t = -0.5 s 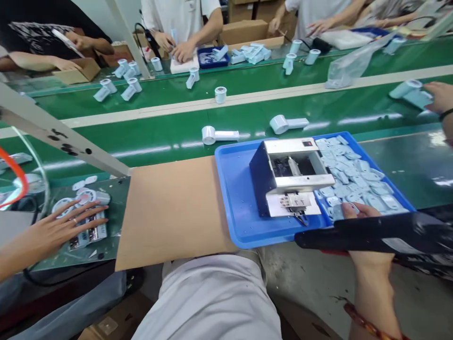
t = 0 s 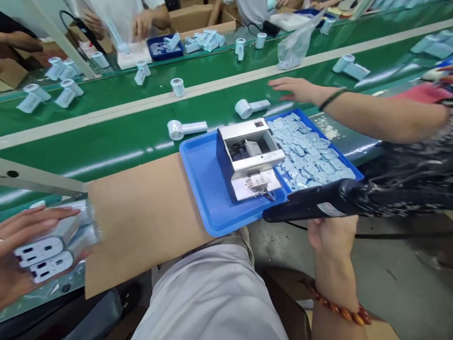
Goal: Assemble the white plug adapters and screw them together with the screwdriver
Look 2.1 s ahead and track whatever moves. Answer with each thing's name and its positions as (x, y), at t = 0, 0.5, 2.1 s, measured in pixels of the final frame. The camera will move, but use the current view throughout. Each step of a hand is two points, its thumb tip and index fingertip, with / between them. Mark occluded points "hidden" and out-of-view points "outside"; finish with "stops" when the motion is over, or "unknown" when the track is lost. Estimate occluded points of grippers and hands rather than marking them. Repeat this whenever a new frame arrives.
second pair of white adapter bodies: (99, 231) (173, 206) (179, 212)
white oval end cover: hidden (349, 240) (197, 193)

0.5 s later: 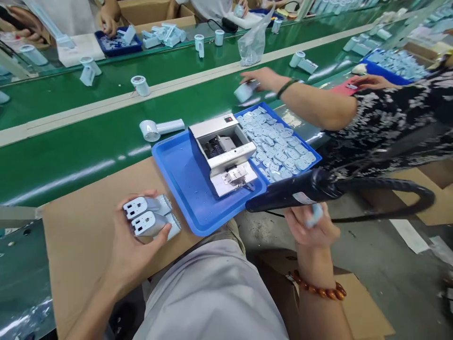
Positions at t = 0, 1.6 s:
second pair of white adapter bodies: (151, 217) (158, 223)
white oval end cover: (314, 215) (174, 199)
left hand: (169, 221)/(144, 199) (186, 226)/(148, 219)
right hand: (312, 215)/(308, 216) (167, 194)/(175, 203)

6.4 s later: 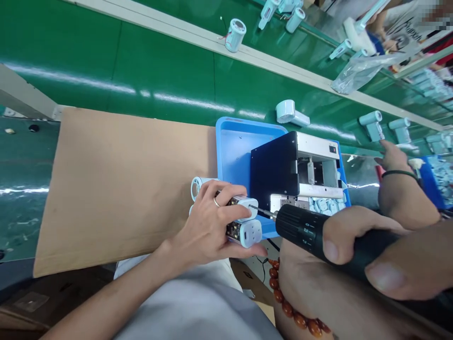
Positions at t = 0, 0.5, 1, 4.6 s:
second pair of white adapter bodies: (230, 215) (232, 214) (240, 213) (240, 216)
black electric screwdriver: hidden (338, 253) (398, 229) (399, 226)
left hand: (271, 258)/(249, 219) (270, 260)/(253, 198) (269, 249)/(256, 194) (279, 253)/(256, 198)

